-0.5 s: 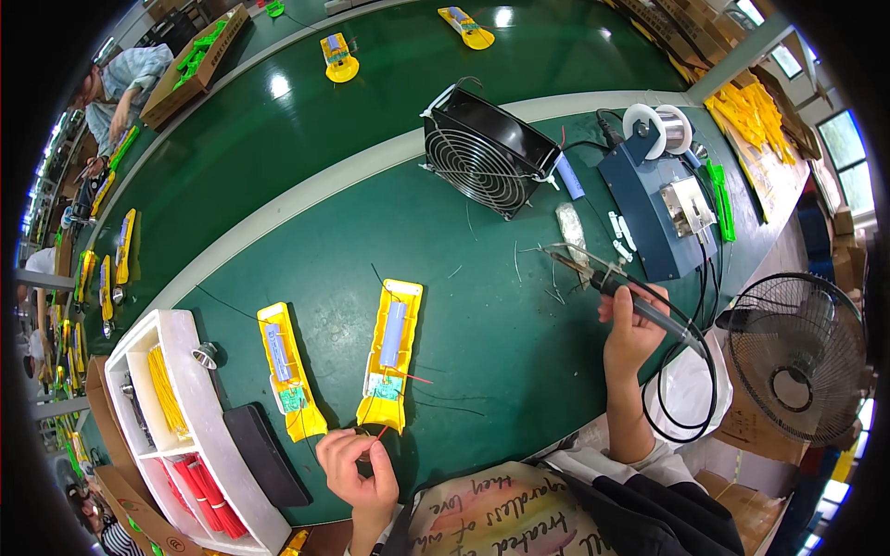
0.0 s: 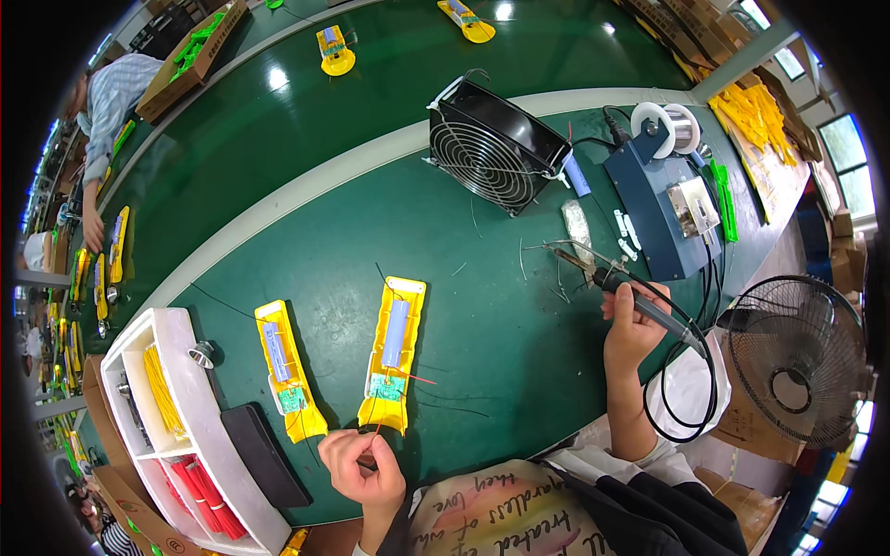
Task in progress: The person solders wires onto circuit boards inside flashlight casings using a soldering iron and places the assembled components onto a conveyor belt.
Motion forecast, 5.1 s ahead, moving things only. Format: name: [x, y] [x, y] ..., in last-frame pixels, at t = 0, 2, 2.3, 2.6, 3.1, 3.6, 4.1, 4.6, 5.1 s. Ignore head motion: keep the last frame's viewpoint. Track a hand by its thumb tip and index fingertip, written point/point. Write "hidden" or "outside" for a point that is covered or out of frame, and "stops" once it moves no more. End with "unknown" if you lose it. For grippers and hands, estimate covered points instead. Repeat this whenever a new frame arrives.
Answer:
soldering iron: [634, 297] [522, 407] [521, 407] [525, 409] [544, 403] [614, 368] [623, 320] [627, 334] [635, 339]
yellow flashlight casing with battery: [392, 353] [392, 353] [392, 353] [392, 353] [392, 357] [388, 359] [143, 230] [199, 130] [185, 161]
yellow flashlight casing with battery: [334, 50] [334, 50] [334, 50] [334, 50] [334, 50] [334, 50] [334, 50] [334, 50] [299, 82]
left hand: [374, 438]/[371, 438] [395, 411]/[388, 412] unknown
right hand: [623, 285]/[634, 283] [512, 411]/[536, 390] [511, 412]/[536, 392] [516, 417]/[542, 393] [545, 413]/[564, 385] [620, 371]/[622, 358] [634, 324]/[632, 320] [633, 335]/[632, 334] [632, 337]/[636, 330]

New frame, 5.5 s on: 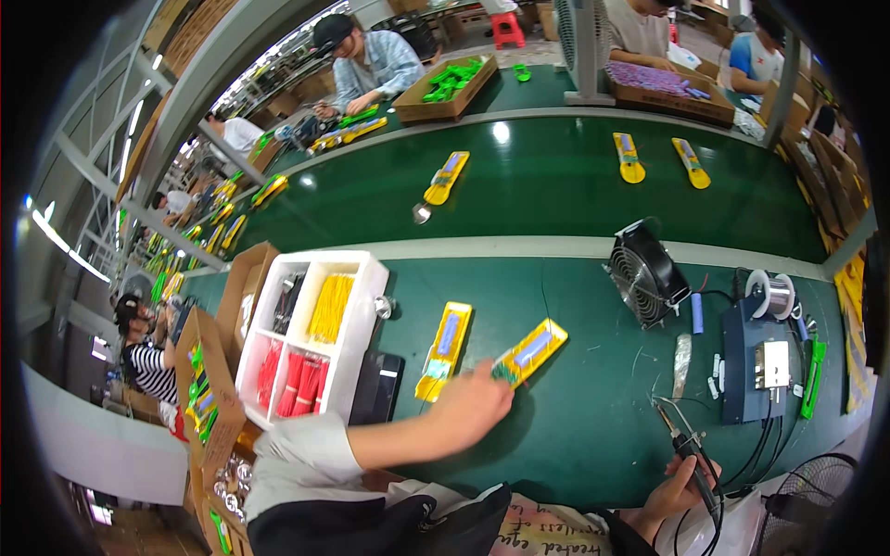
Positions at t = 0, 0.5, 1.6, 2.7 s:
soldering iron: [690, 453] [768, 542] [689, 498] [675, 515]
yellow flashlight casing with battery: [523, 357] [519, 381] hidden hidden
left hand: [511, 393]/[497, 391] [382, 326]/[374, 327] [758, 308]/[759, 273] [752, 307]/[769, 281]
right hand: [696, 457]/[698, 454] [763, 545]/[772, 540] [687, 494]/[694, 498] [668, 510]/[678, 515]

